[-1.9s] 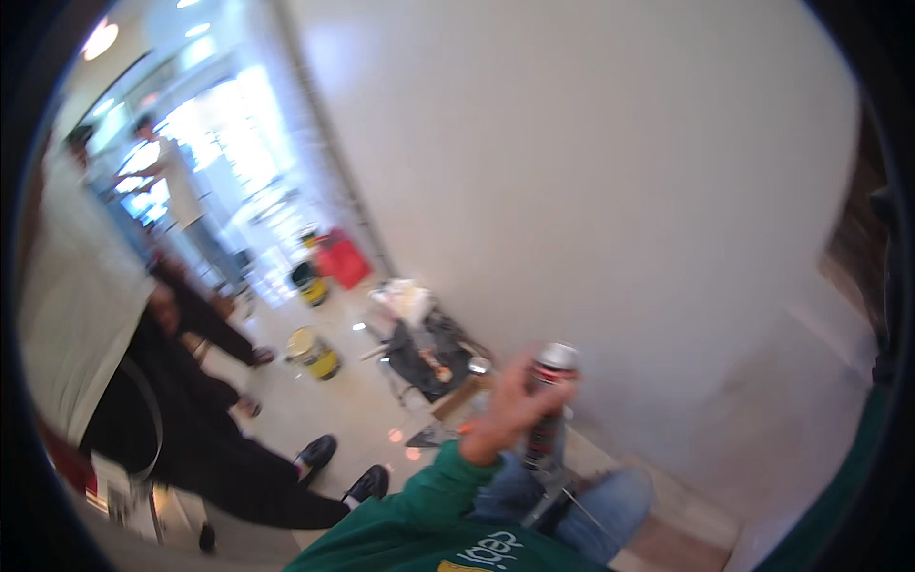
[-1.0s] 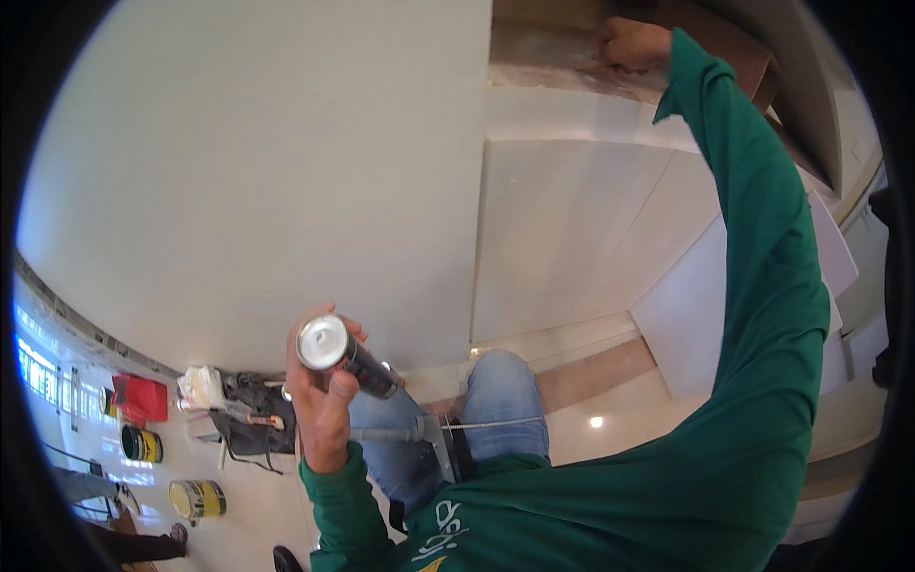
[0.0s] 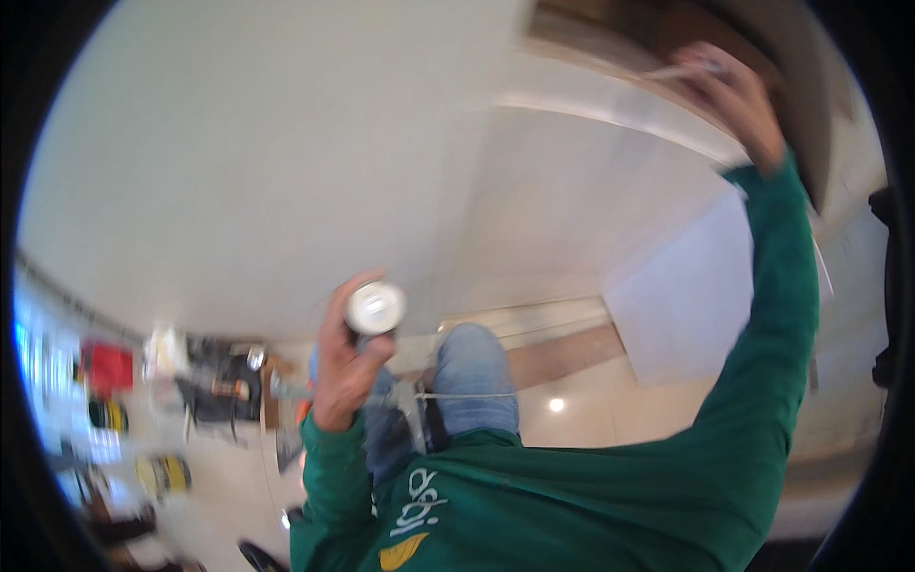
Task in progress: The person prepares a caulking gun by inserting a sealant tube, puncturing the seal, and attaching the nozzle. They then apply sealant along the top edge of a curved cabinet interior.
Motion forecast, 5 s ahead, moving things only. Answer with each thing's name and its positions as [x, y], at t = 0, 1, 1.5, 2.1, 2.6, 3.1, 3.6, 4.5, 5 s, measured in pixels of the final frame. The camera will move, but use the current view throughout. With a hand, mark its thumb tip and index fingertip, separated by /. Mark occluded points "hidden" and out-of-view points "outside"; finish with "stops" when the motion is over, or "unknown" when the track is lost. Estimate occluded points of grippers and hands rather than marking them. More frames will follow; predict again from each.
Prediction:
black and red sealant tube: [375, 320] [369, 347] [390, 367] [391, 372] [372, 372] [305, 388] [310, 390] [338, 384] [342, 392]
pointed plastic nozzle: [679, 71] [445, 324] [460, 341] [455, 341] [420, 358] [489, 310] [408, 354] [373, 321] [376, 323]
left hand: [397, 337]/[373, 274] [430, 369]/[406, 311] [433, 372]/[418, 343] [434, 374]/[412, 351] [410, 386]/[394, 350] [327, 391]/[306, 366] [349, 391]/[318, 366] [370, 385]/[346, 359] [374, 393]/[348, 368]
right hand: [688, 72]/[681, 69] [460, 332]/[453, 315] [466, 342]/[465, 330] [451, 349]/[457, 351] [448, 366]/[447, 351] [493, 319]/[484, 326] [412, 340]/[401, 337] [368, 339]/[360, 320] [369, 343]/[362, 323]

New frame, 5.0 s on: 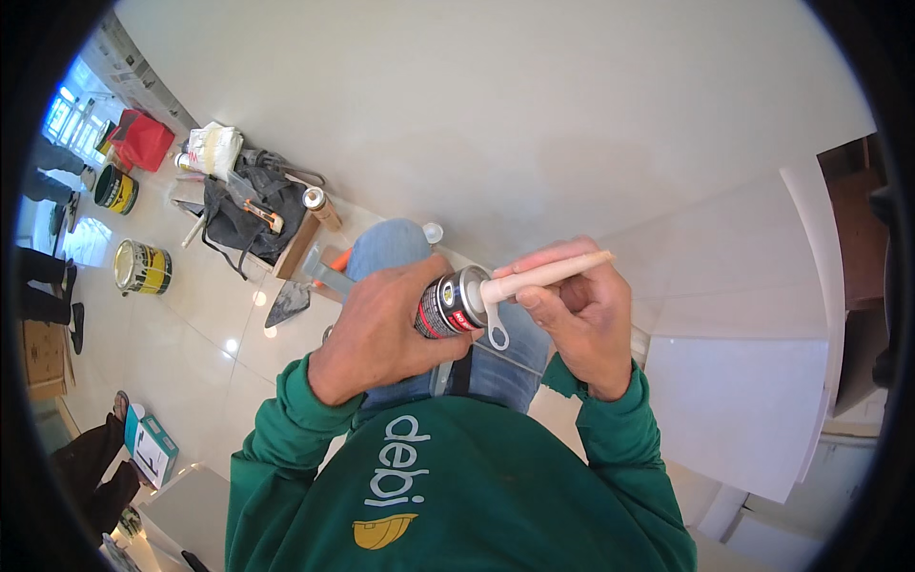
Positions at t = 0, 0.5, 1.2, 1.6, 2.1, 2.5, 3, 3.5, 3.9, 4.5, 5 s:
black and red sealant tube: [429, 315] [424, 333] [430, 333] [438, 328] [430, 345] [429, 339] [384, 336] [408, 350] [414, 357] [411, 335] [358, 327]
pointed plastic nozzle: [543, 275] [505, 272] [531, 266] [531, 268] [515, 281] [509, 285] [496, 280] [501, 288] [510, 300] [498, 294] [485, 330]
left hand: [467, 337]/[451, 291] [462, 361]/[453, 321] [477, 360]/[478, 327] [479, 352]/[473, 318] [471, 372]/[468, 339] [468, 366]/[461, 335] [442, 338]/[421, 307] [451, 379]/[445, 357] [454, 387]/[452, 363] [436, 357]/[421, 323] [424, 342]/[427, 314]
right hand: [522, 292]/[524, 262] [496, 299]/[489, 275] [512, 280]/[506, 267] [509, 277]/[507, 266] [492, 302]/[483, 292] [480, 309]/[476, 299] [471, 287]/[465, 285] [470, 303]/[464, 301] [472, 322]/[470, 309] [490, 335]/[497, 311] [495, 353]/[494, 343]

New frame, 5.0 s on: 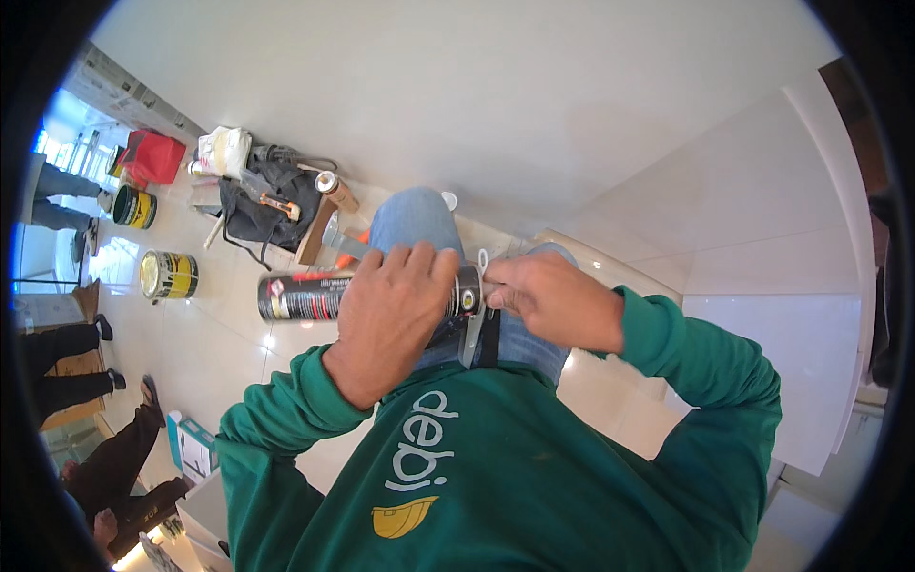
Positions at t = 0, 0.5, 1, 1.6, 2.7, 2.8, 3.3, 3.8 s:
black and red sealant tube: [366, 295] [401, 363] [400, 365] [413, 292] [428, 236] [362, 245] [435, 225] [420, 161]
pointed plastic nozzle: [496, 287] [475, 338] [502, 335] [520, 253] [466, 138] [318, 126] [374, 139] [305, 29]
gray metal caulking gun: [450, 303] [450, 303] [450, 303] [450, 303] [450, 303] [450, 303] [450, 303] [404, 275]
left hand: [436, 305]/[434, 275] [404, 388]/[407, 361] [402, 397]/[418, 352] [396, 334]/[404, 288] [451, 276]/[422, 237] [396, 257]/[393, 231] [352, 244]/[361, 249] [282, 188]/[350, 161]
right hand: [508, 311]/[506, 300] [487, 340]/[484, 336] [512, 341]/[506, 335] [495, 285]/[484, 263] [552, 266]/[535, 208] [533, 278]/[522, 201] [456, 206]/[412, 243] [450, 189]/[428, 172]

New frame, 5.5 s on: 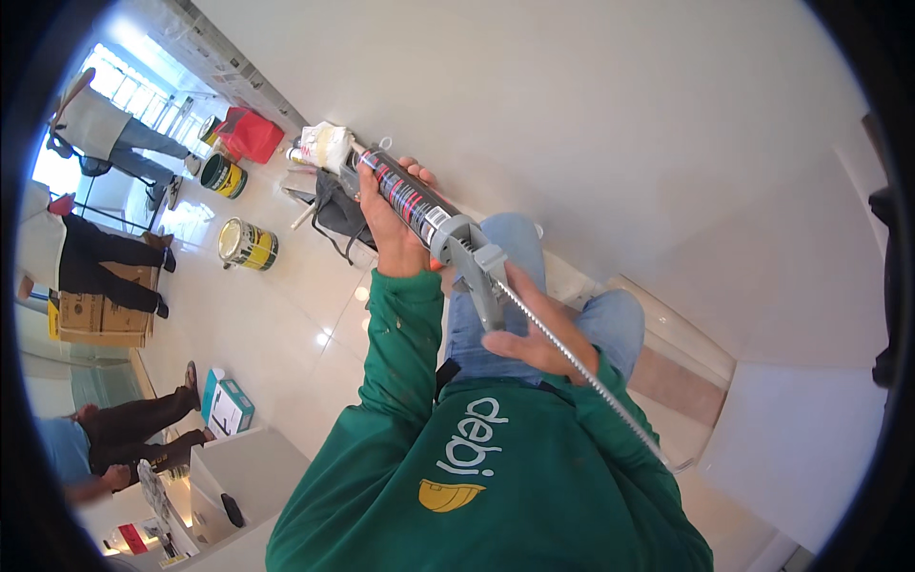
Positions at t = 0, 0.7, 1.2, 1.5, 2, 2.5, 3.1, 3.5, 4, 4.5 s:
black and red sealant tube: [407, 199] [451, 209] [460, 208] [507, 222] [770, 361] hidden hidden hidden hidden hidden
pointed plastic nozzle: [357, 149] [364, 157] [350, 154] [391, 133] [775, 140] hidden hidden hidden hidden hidden
gray metal caulking gun: [450, 240] [515, 253] [533, 264] [571, 309] [721, 459] hidden hidden hidden hidden hidden
left hand: [360, 160]/[397, 161] [393, 175]/[428, 175] [390, 182]/[433, 177] [432, 192]/[485, 183] [816, 340]/[808, 318] [870, 179]/[856, 137] [870, 169]/[844, 124] [867, 156]/[852, 111] [855, 143]/[848, 104] [865, 149]/[853, 115]
right hand: [495, 330]/[490, 267] [500, 290]/[500, 293] [525, 287]/[524, 297] [557, 327]/[541, 342] [692, 485]/[662, 462] unknown

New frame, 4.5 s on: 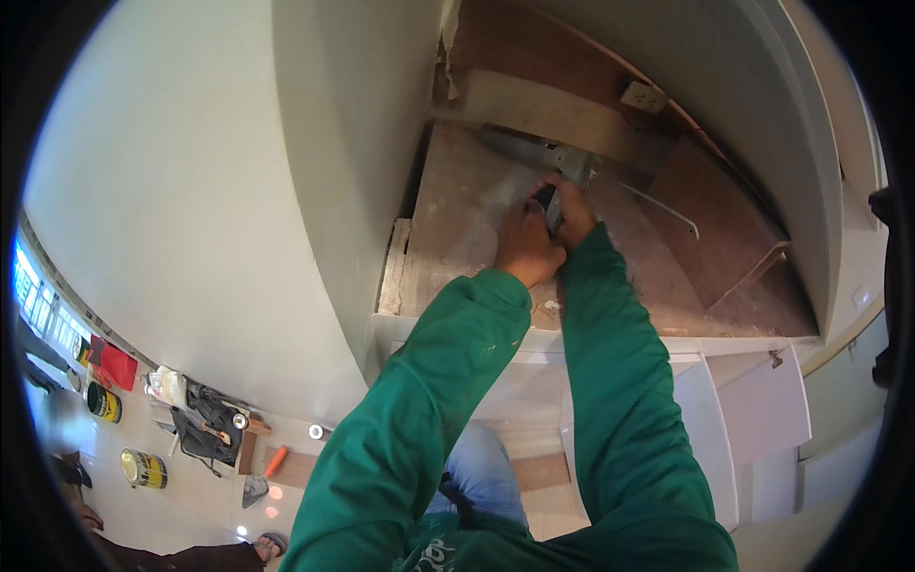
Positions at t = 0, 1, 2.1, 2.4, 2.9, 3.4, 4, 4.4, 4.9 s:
black and red sealant tube: [519, 143] [513, 131] [512, 131] [505, 136] [521, 146] [518, 138] [522, 179] [516, 166] [533, 203]
pointed plastic nozzle: hidden hidden [465, 139] [457, 143] hidden hidden [459, 189] [463, 202] [468, 220]
gray metal caulking gun: [563, 162] [558, 125] [557, 134] [554, 134] [567, 150] [562, 135] [584, 183] [574, 170] [599, 190]
left hand: [554, 241]/[538, 211] [574, 195]/[553, 169] [551, 200]/[538, 195] [563, 193]/[544, 177] [575, 204]/[539, 204] [580, 197]/[541, 202] [599, 266]/[557, 259] [576, 258]/[557, 254] [634, 298]/[582, 271]
right hand: [549, 172]/[545, 183] [547, 128]/[545, 142] [547, 143]/[544, 150] [539, 136]/[536, 151] [559, 140]/[562, 152] [549, 141]/[549, 149] [580, 172]/[572, 188] [552, 177]/[556, 188] [585, 199]/[580, 207]

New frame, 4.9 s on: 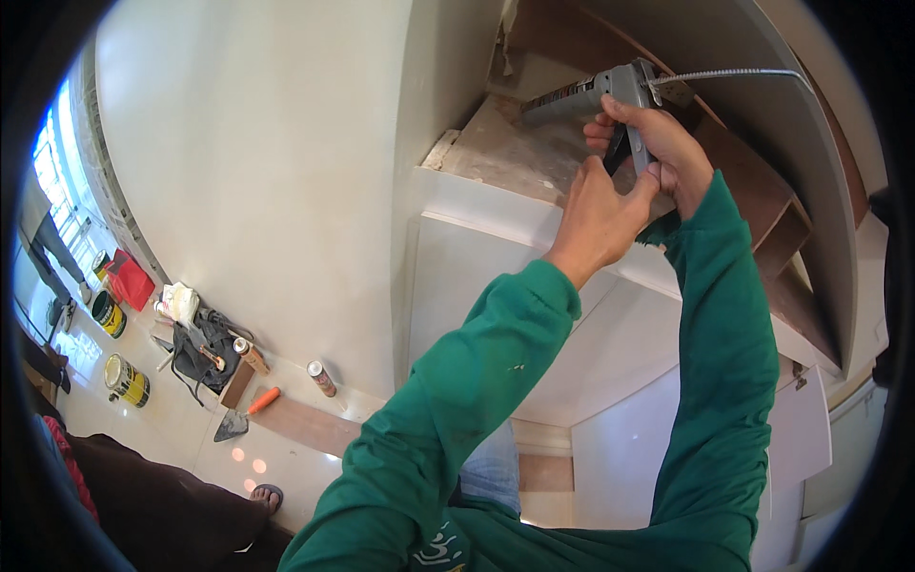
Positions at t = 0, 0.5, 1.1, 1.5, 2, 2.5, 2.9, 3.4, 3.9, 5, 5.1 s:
black and red sealant tube: [560, 99] [571, 128] [570, 120] [577, 122] [588, 116] [572, 114] [594, 124] [579, 124] [587, 108] [580, 127] [580, 122]
gray metal caulking gun: [612, 90] [632, 147] [630, 131] [636, 134] [626, 148] [615, 140] [653, 156] [642, 167] [641, 131] [643, 159] [631, 159]
left hand: [649, 173]/[604, 172] [638, 241]/[600, 231] [652, 234]/[613, 223] [655, 236]/[599, 210] [630, 241]/[577, 210] [613, 202]/[578, 191] [675, 246]/[595, 214] [637, 238]/[598, 245] [696, 214]/[619, 219] [699, 274]/[670, 286] [716, 272]/[676, 267]
right hand: [602, 99]/[600, 116] [623, 150]/[620, 174] [616, 151]/[613, 168] [633, 132]/[614, 163] [626, 157]/[592, 171] [603, 148]/[583, 156] [670, 164]/[630, 177] [606, 173]/[612, 194] [632, 151]/[621, 168] [642, 196]/[648, 222] [649, 192]/[652, 226]

